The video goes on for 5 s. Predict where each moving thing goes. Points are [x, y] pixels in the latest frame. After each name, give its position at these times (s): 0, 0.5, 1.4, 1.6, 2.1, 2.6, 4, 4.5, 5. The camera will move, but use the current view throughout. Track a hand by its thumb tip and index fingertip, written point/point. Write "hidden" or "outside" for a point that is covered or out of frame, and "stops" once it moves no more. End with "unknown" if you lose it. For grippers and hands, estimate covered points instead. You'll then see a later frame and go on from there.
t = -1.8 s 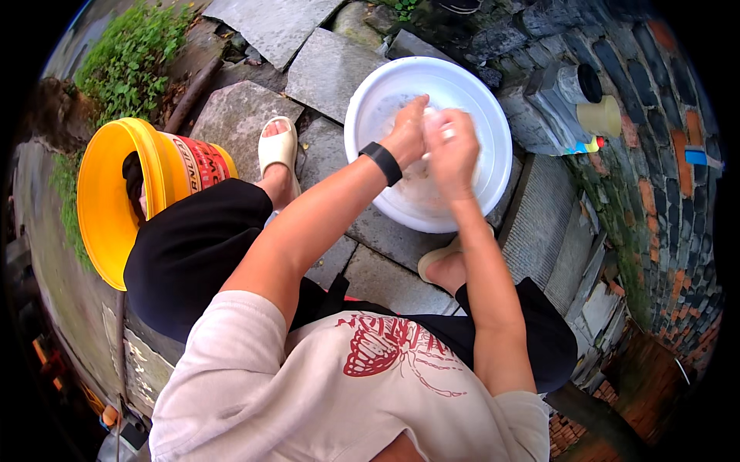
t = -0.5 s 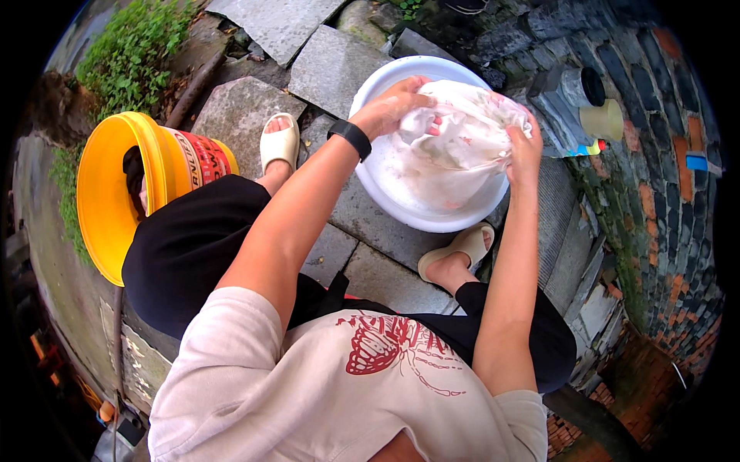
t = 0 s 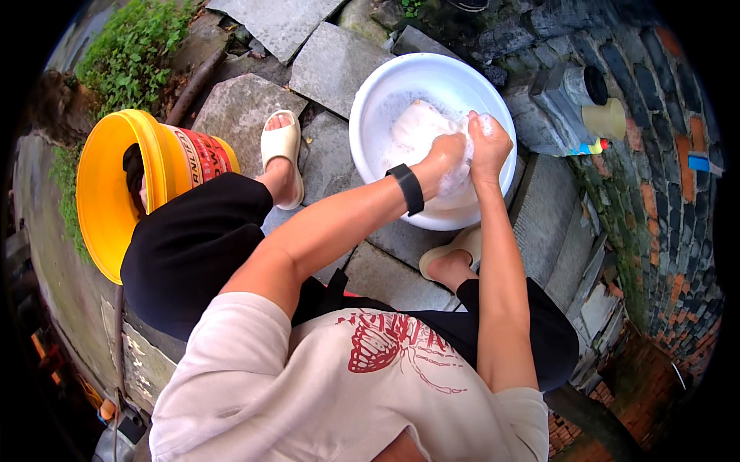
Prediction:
wet white floral garment: [437, 144] [449, 151] [431, 146] [436, 145] [453, 144] [477, 142] [453, 131] [444, 125] [432, 125]
left hand: [461, 135]/[471, 145] [465, 96]/[469, 114] [464, 126]/[475, 136] [473, 118]/[480, 126] [432, 81]/[424, 77] [416, 141]/[410, 149] [418, 108]/[413, 88] [397, 69]/[380, 47] [418, 72]/[408, 52]
right hand: [466, 118]/[468, 124] [483, 121]/[482, 119] [455, 117]/[456, 128] [470, 111]/[471, 124] [503, 118]/[496, 118] [541, 110]/[530, 101] [513, 128]/[513, 132] [533, 145]/[541, 134] [458, 159]/[463, 169]

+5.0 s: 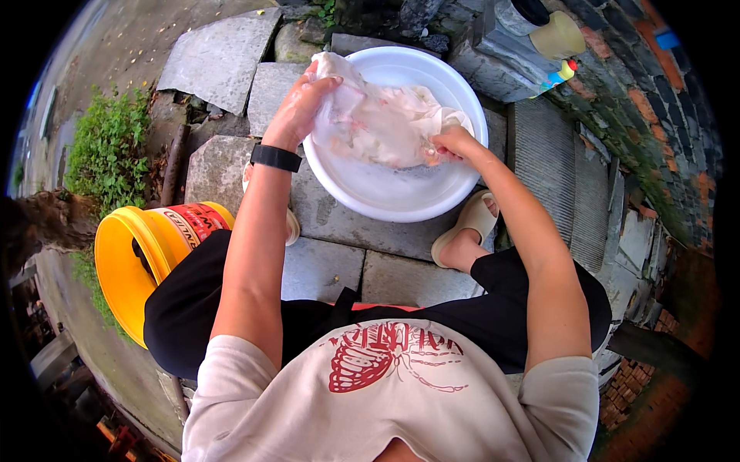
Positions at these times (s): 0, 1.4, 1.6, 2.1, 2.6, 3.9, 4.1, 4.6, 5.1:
wet white floral garment: [385, 119] [421, 100] [402, 140] [399, 144] [373, 143] [393, 139] [403, 133] [409, 150] [371, 153]
left hand: [338, 79]/[330, 63] [353, 85]/[356, 67] [378, 101]/[377, 89] [371, 139]/[361, 126] [374, 114]/[371, 111] [404, 127]/[406, 112] [384, 118]/[393, 98] [392, 111]/[408, 114] [380, 109]/[397, 113]
right hand: [430, 140]/[439, 148] [515, 54]/[494, 46] [453, 131]/[439, 102] [435, 138]/[436, 124] [390, 221]/[400, 209] [425, 140]/[413, 105] [444, 106]/[433, 95] [392, 103]/[404, 109] [374, 107]/[381, 113]

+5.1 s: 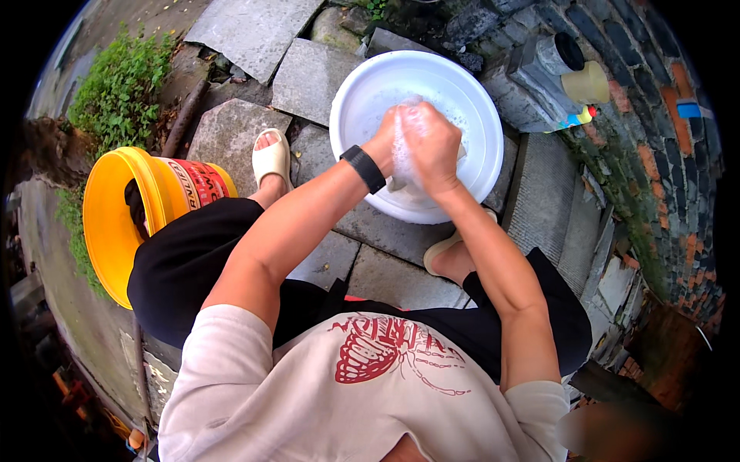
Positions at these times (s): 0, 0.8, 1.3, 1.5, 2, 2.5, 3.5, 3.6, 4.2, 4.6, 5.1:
wet white floral garment: [405, 148] [403, 150] [435, 138] [424, 116] [429, 136] [436, 158] [428, 130] [423, 131] [438, 145] [401, 138] [432, 151]
left hand: [421, 109]/[437, 118] [422, 105]/[437, 118] [452, 96]/[449, 100] [411, 54]/[424, 62] [413, 97]/[426, 109] [432, 118]/[445, 130] [420, 99]/[428, 100] [417, 96]/[427, 100] [434, 114]/[444, 123] [407, 102]/[420, 109] [442, 106]/[451, 124]
right hand: [423, 106]/[426, 113] [416, 115]/[416, 110] [455, 115]/[454, 108] [468, 119]/[466, 117] [407, 115]/[412, 113] [437, 107]/[440, 111] [462, 105]/[465, 104] [457, 105]/[461, 105] [461, 93]/[464, 102] [412, 114]/[417, 111] [442, 102]/[444, 106]

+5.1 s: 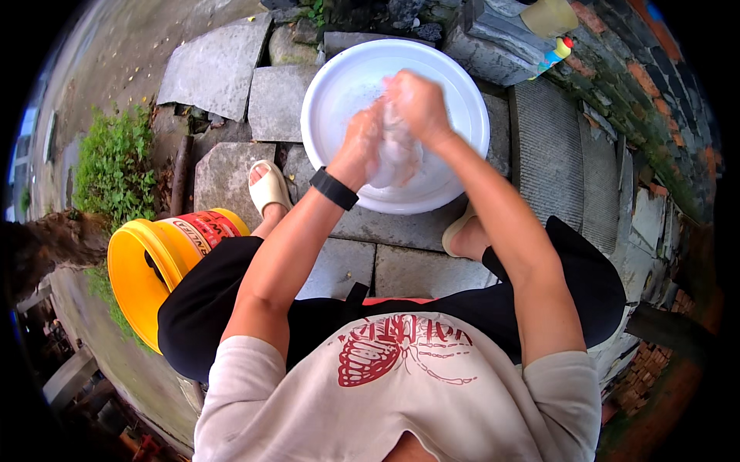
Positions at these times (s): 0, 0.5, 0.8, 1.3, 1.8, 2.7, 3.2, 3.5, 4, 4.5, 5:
wet white floral garment: [395, 141] [382, 108] [394, 109] [392, 148] [368, 101] [396, 133] [405, 119] [391, 138] [385, 141] [392, 123] [369, 124]
left hand: [387, 93]/[406, 107] [367, 76]/[374, 71] [366, 95]/[377, 76] [361, 91]/[383, 99] [342, 47]/[362, 50] [376, 104]/[394, 104] [373, 91]/[384, 89] [371, 99]/[379, 109] [378, 100]/[387, 108] [383, 84]/[394, 90] [355, 83]/[368, 81]
right hand: [385, 89]/[391, 91] [425, 94]/[419, 80] [428, 63]/[424, 55] [347, 106]/[360, 112] [405, 124]/[397, 105] [388, 95]/[397, 92] [419, 78]/[424, 68] [370, 95]/[374, 99] [365, 103]/[369, 98] [419, 108]/[409, 92] [366, 85]/[372, 72]

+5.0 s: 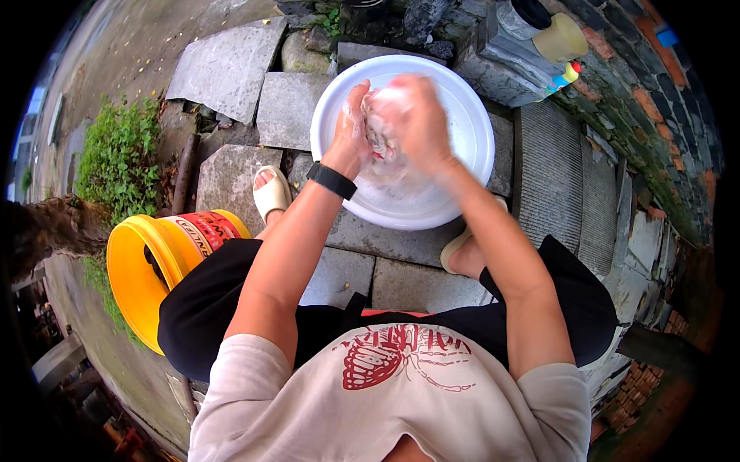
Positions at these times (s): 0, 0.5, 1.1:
wet white floral garment: [387, 139] [405, 153] [416, 136]
left hand: [378, 97]/[390, 96] [394, 93]/[416, 106] [419, 114]/[403, 94]
right hand: [389, 100]/[396, 88] [395, 97]/[401, 93] [413, 101]/[416, 99]

